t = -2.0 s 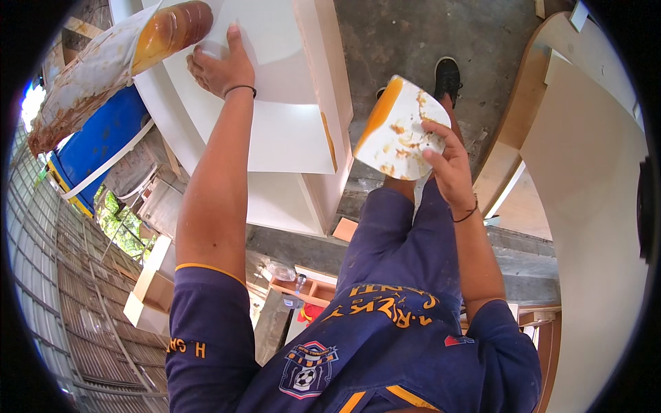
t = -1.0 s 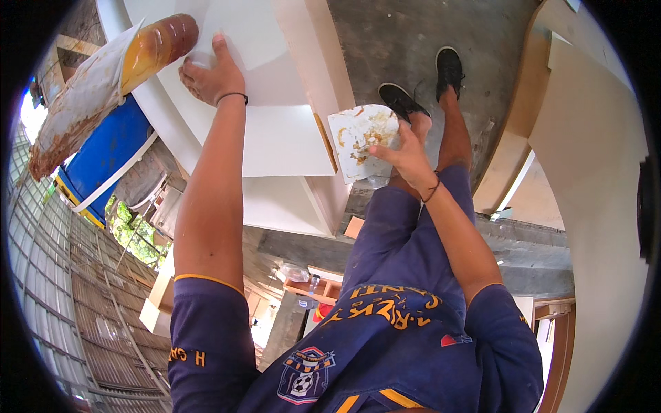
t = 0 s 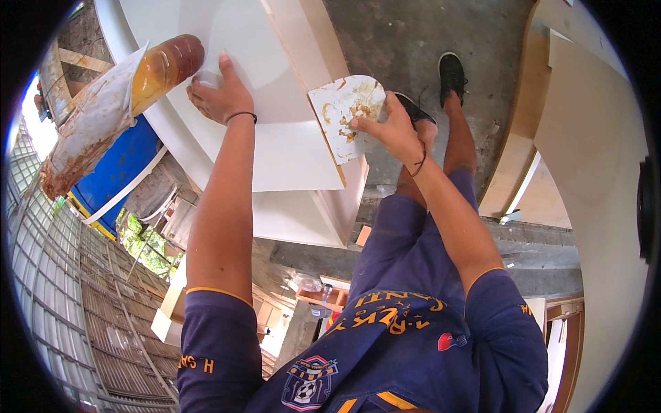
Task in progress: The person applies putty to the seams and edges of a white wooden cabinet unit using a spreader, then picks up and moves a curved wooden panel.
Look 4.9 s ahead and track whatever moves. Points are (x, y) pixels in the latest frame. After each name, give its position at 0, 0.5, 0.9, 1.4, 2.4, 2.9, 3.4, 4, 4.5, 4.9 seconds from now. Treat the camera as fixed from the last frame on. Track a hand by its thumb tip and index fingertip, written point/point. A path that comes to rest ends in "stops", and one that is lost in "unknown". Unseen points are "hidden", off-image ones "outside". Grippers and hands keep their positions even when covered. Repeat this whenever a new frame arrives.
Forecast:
white glue-stained plastic spreader: (347, 117) (368, 144) (361, 158) (423, 124) (382, 63) (321, 77) (326, 18) outside outside outside
right hand: (352, 123)/(369, 103) (371, 150)/(385, 127) (365, 164)/(377, 141) (443, 131)/(454, 105) (402, 85)/(392, 43) (329, 95)/(324, 44) (339, 24)/outside outside outside outside

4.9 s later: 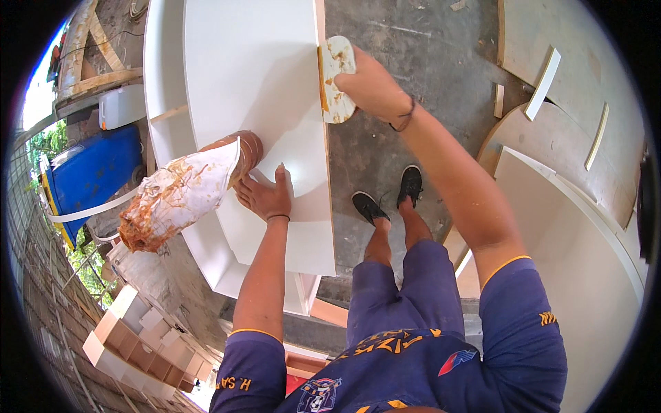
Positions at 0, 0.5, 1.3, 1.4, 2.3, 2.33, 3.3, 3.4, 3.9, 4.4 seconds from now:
white glue-stained plastic spreader: (337, 80) (332, 41) (326, 2) outside (384, 8) (385, 17) (392, 152) (384, 165) (341, 202) (350, 182)
right hand: (337, 78)/(329, 58) (335, 39)/(325, 26) outside outside (402, 2)/outside (408, 15)/outside (410, 154)/(404, 142) (399, 164)/(393, 149) (345, 203)/(351, 183) (351, 182)/(364, 168)

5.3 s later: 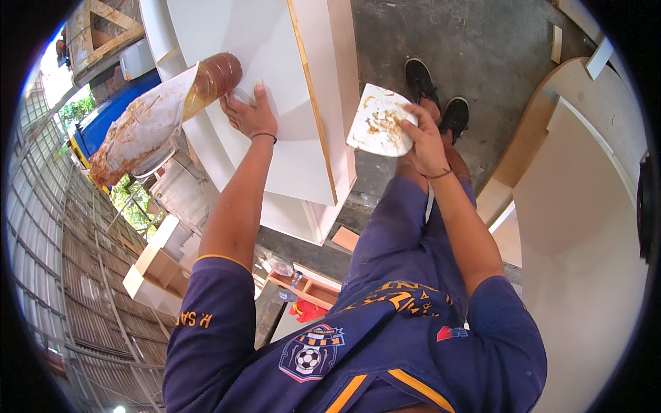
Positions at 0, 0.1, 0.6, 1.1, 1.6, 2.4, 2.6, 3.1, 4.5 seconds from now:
white glue-stained plastic spreader: (382, 122) (393, 134) (401, 154) (352, 169) (339, 183) (431, 78) (444, 46) (394, 45) (337, 43)
right hand: (404, 118)/(404, 106) (420, 135)/(411, 126) (405, 174)/(404, 162) (361, 191)/(364, 161) (359, 200)/(360, 165) (461, 99)/(453, 85) (464, 70)/(463, 52) (408, 45)/(406, 26) (333, 45)/(355, 31)

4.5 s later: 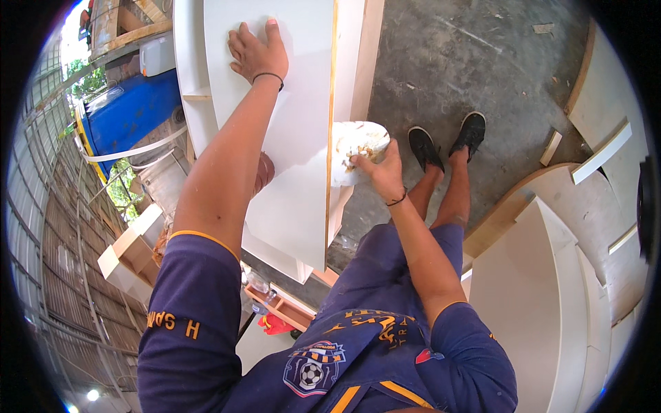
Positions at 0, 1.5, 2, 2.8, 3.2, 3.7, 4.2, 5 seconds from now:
white glue-stained plastic spreader: (357, 152) (366, 74) (373, 45) outside outside outside outside (414, 8)
left hand: (273, 22)/(242, 24) (273, 36)/(243, 38) (271, 45)/(242, 45) unknown
right hand: (354, 157)/(375, 142) (362, 75)/(384, 69) (368, 43)/(391, 39) outside outside outside outside (426, 18)/outside

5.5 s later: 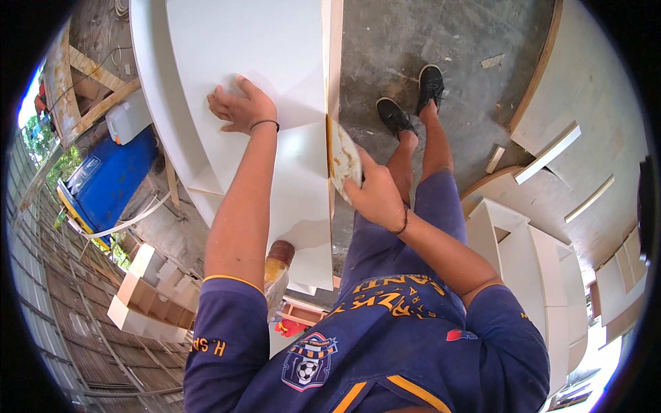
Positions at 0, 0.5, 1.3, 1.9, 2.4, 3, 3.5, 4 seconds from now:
white glue-stained plastic spreader: (344, 159) (355, 130) (346, 78) (348, 30) outside outside outside outside
left hand: (240, 78)/(219, 89) (239, 79)/(219, 91) (243, 83)/(222, 93) (243, 89)/(222, 98) (246, 94)/(225, 101) (249, 96)/(228, 104) (220, 12)/(205, 43) (215, 21)/(201, 51)
right hand: (353, 178)/(349, 144) (364, 145)/(360, 114) (354, 86)/(350, 59) (354, 29)/(349, 14) outside outside outside outside

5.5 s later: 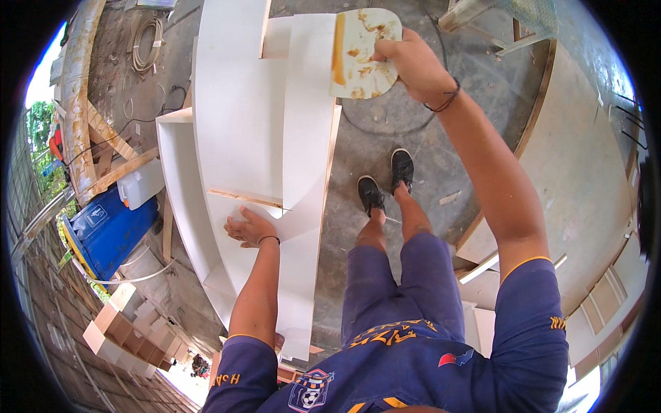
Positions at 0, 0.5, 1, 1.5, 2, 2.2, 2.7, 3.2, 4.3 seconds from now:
white glue-stained plastic spreader: (366, 54) (361, 27) (439, 69) (395, 212) (348, 245) (335, 251) (325, 251) (330, 260) (338, 229)
right hand: (373, 48)/(367, 41) (373, 16)/(362, 11) (454, 102)/(456, 74) (416, 219)/(411, 208) (348, 246)/(353, 225) (335, 253)/(340, 231) (326, 254)/(326, 235) (328, 261)/(341, 247) (336, 231)/(352, 220)

